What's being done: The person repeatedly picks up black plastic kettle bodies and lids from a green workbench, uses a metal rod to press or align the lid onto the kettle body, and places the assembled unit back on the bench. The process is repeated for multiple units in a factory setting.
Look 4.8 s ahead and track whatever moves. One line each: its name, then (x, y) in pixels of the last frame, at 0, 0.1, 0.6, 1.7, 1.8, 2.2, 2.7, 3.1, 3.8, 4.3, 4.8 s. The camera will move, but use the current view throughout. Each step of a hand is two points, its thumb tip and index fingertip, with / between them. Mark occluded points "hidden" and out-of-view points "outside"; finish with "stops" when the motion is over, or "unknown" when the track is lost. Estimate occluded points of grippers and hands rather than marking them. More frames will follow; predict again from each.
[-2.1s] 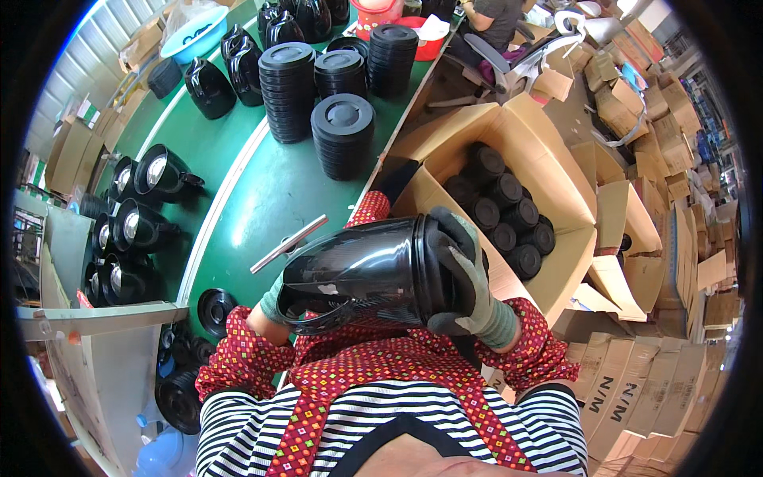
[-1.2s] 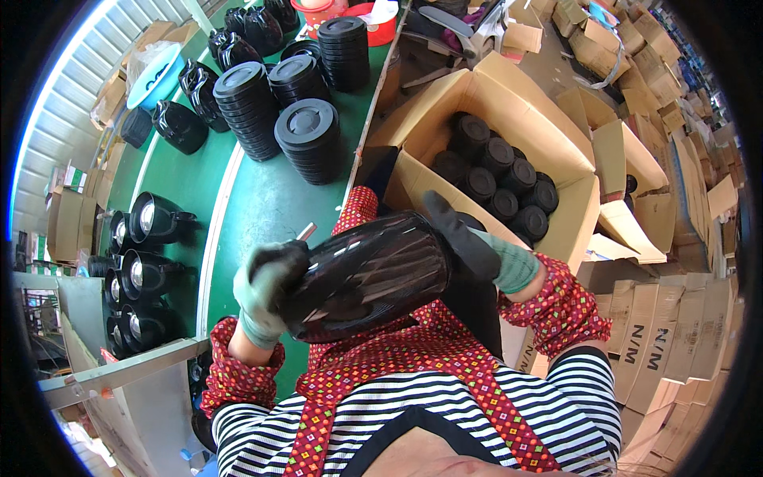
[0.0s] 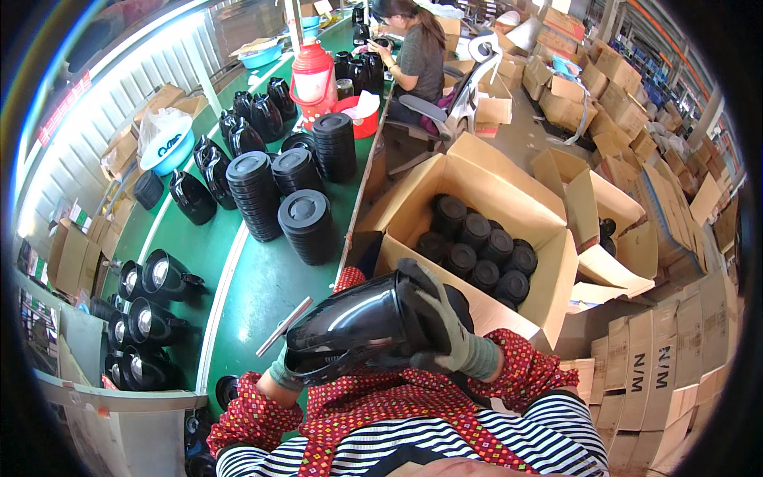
glossy black kettle body: (354, 330) (361, 317) (384, 315) (371, 321) stops
round black plastic lid: (417, 316) (437, 303) (423, 281) (382, 278) (382, 278) (371, 290) (373, 296) (377, 305) (384, 320) (404, 314) (404, 314)
metal T-handle rod tool: (285, 326) (285, 326) (285, 326) (373, 276) (379, 286) (386, 267) (392, 271) (388, 274) (380, 278) (400, 271) (385, 278)
left hand: (336, 335)/(345, 299) (333, 327)/(324, 296) (359, 345)/(351, 318) (348, 300)/(353, 256) (363, 308)/(375, 266) (451, 316)/(450, 287) (418, 313)/(430, 289) (425, 300)/(430, 269) (359, 298)/(373, 273) (383, 310)/(392, 287) (462, 318)/(470, 295)
right hand: (403, 355)/(407, 278) (433, 306)/(416, 264) (427, 270)/(419, 262) (376, 261)/(371, 257) (377, 275)/(370, 266) (373, 292)/(358, 280) (387, 289)/(375, 278) (381, 275)/(365, 270) (411, 301)/(393, 266) (370, 264)/(346, 252) (360, 291)/(344, 275)

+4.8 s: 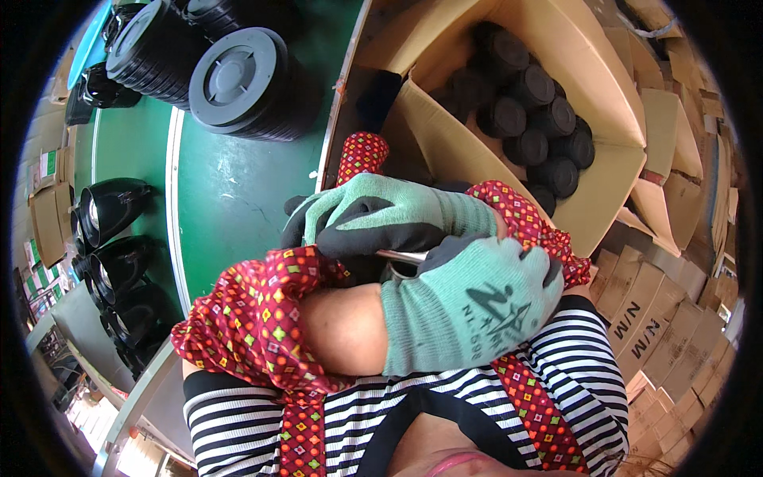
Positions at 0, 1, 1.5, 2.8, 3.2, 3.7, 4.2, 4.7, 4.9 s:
glossy black kettle body: (374, 299) (374, 299) (396, 311) (126, 93) stops
round black plastic lid: (432, 319) (432, 319) (410, 266) hidden hidden hidden hidden hidden hidden
metal T-handle rod tool: (405, 256) (309, 206) (245, 247) stops
glossy black kettle body: (114, 207) (114, 207) (114, 207) (102, 219) (81, 283) (448, 211) (409, 215) (357, 212) (316, 228)
round black plastic lid: (235, 76) (235, 76) (235, 76) (235, 76) (235, 76) (235, 76) (235, 76) (229, 67) (287, 87)
left hand: (518, 318)/(540, 274) (282, 253)/(281, 218) (266, 273)/(225, 251) (126, 198)/(106, 206) (156, 275)/(125, 285) (289, 245)/(254, 199) (94, 274)/(97, 268) (82, 240)/(79, 233) (104, 224)/(96, 212)
right hand: (354, 241)/(322, 215) (423, 238)/(417, 144) (444, 278)/(445, 211) (291, 270)/(273, 251) (193, 259)/(183, 147) (560, 222)/(497, 155) (367, 221)/(290, 138) (240, 109)/(204, 46) (309, 196)/(258, 16)

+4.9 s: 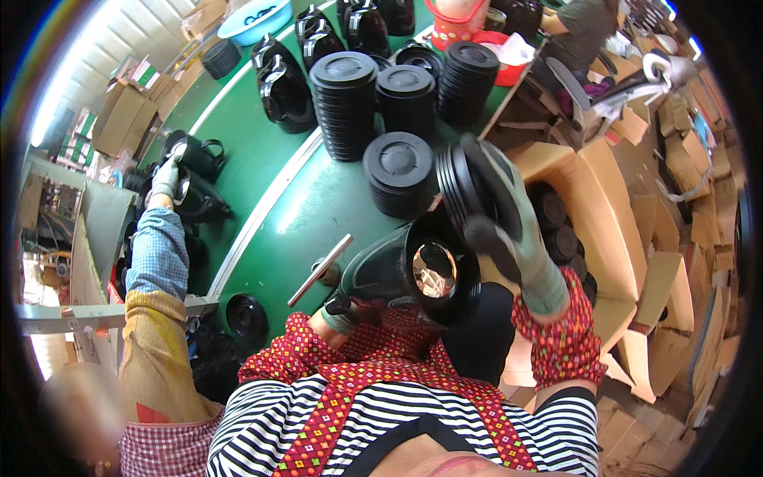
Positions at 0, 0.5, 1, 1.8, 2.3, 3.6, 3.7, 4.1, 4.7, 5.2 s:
metal T-handle rod tool: (322, 270) (322, 270) (322, 270) (322, 270) (322, 270) (322, 270) (322, 270) (327, 264) (385, 257) (466, 314)
glossy black kettle body: (405, 272) (460, 294) (472, 306) (497, 315) (484, 317) (466, 297) (481, 282) (462, 335) (437, 361) (434, 315)
round black plastic lid: (467, 191) (530, 298) (534, 321) (563, 337) (545, 341) (540, 307) (546, 286) (489, 289) (451, 323) (488, 311)
left hand: (233, 167)/(233, 152) (431, 278)/(434, 252) (440, 295)/(444, 256) (451, 291)/(453, 253) (450, 279)/(461, 256) (436, 288)/(445, 263) (430, 285)/(435, 261) (355, 299)/(355, 259) (356, 295)/(361, 254) (453, 348)/(488, 288)
right hand: (450, 240)/(465, 148) (511, 339)/(541, 257) (575, 343)/(569, 278) (581, 311)/(546, 275) (542, 335)/(559, 282) (538, 308)/(544, 272) (543, 294)/(540, 269) (491, 293)/(492, 280) (468, 340)/(464, 319) (464, 266)/(457, 255)

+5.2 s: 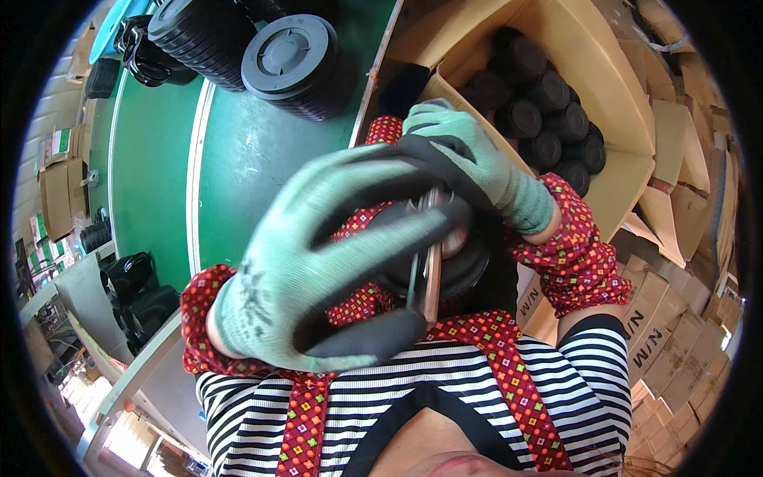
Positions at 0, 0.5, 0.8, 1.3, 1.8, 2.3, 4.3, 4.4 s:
metal T-handle rod tool: (434, 244) (434, 200) (428, 219) (446, 206) (407, 222) (402, 174) (264, 206) (264, 206)
round black plastic lid: (459, 253) (396, 236) (394, 246) (443, 279) (403, 266) (418, 262) hidden hidden
left hand: (416, 327)/(449, 212) (499, 314)/(528, 259) (493, 357)/(519, 313) (429, 316)/(421, 197) (379, 245)/(388, 203) (358, 189)/(359, 165) (127, 248)/(120, 272) (128, 254)/(122, 272)
right hand: (415, 163)/(402, 149) (394, 197)/(363, 207) (392, 223)/(370, 220) (444, 251)/(438, 192) (443, 264)/(417, 192) (462, 268)/(455, 183) (326, 219)/(307, 206) (325, 220)/(307, 206)

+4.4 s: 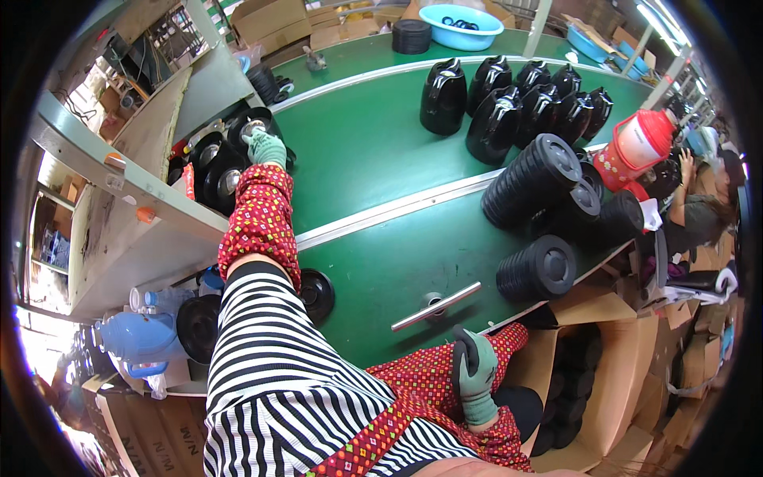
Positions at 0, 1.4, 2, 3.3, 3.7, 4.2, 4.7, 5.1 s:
glossy black kettle body: (254, 132) (456, 414) (453, 336) (496, 426) (488, 418) (509, 448) (483, 436) (492, 428)
round black plastic lid: (554, 265) (554, 265) (557, 275) (532, 430) (537, 455) (544, 447) (526, 462) (518, 445)
left hand: (276, 135)/(253, 132) (448, 397)/(483, 382) (437, 323)/(459, 313) (460, 383)/(469, 343) (458, 380)/(488, 344) (467, 379)/(482, 361) (463, 385)/(492, 355) (459, 374)/(486, 349)
right hand: (459, 349)/(461, 331) (491, 421)/(474, 359) (536, 282)/(570, 246) (544, 426)/(557, 397) (504, 463)/(569, 425) (576, 426)/(571, 385) (501, 462)/(562, 426) (556, 439)/(543, 408)

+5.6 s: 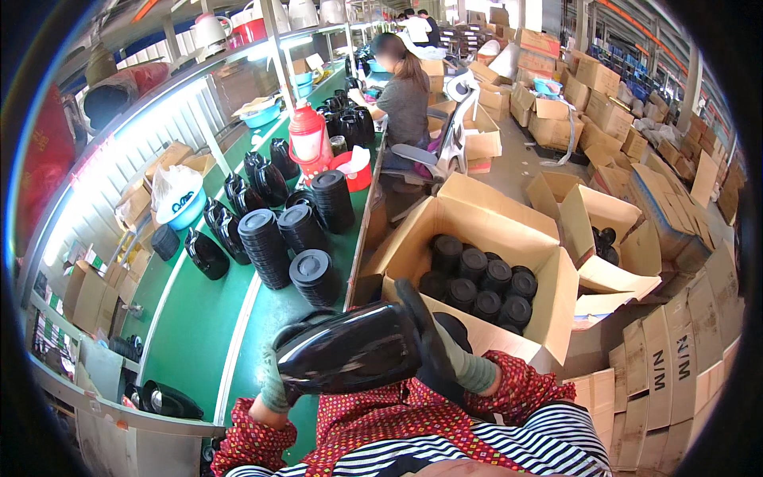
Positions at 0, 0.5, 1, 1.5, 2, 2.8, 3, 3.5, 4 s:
metal T-handle rod tool: (289, 320) (289, 320) (289, 320) (289, 320) (285, 345) (327, 249) (350, 264) (369, 280) (373, 292)
glossy black kettle body: (348, 351) (365, 341) (341, 373) (350, 358) (398, 369) (372, 338) stops
round black plastic lid: (412, 337) (425, 329) (375, 348) (400, 335) (396, 327) (372, 321) (372, 321) (364, 325) (380, 328)
left hand: (302, 345)/(312, 319) (334, 337)/(327, 301) (325, 361)/(351, 346) (323, 352)/(345, 339) (325, 378)/(312, 357) (346, 328)/(347, 301) (362, 324)/(374, 289) (434, 343)/(435, 316) (331, 303)/(354, 322)
right hand: (411, 330)/(390, 292) (416, 305)/(392, 297) (403, 388)/(378, 315) (402, 340)/(390, 301) (384, 336)/(379, 334) (362, 309)/(350, 291) (377, 313)/(365, 306) (375, 324)/(363, 314) (403, 347)/(391, 318)

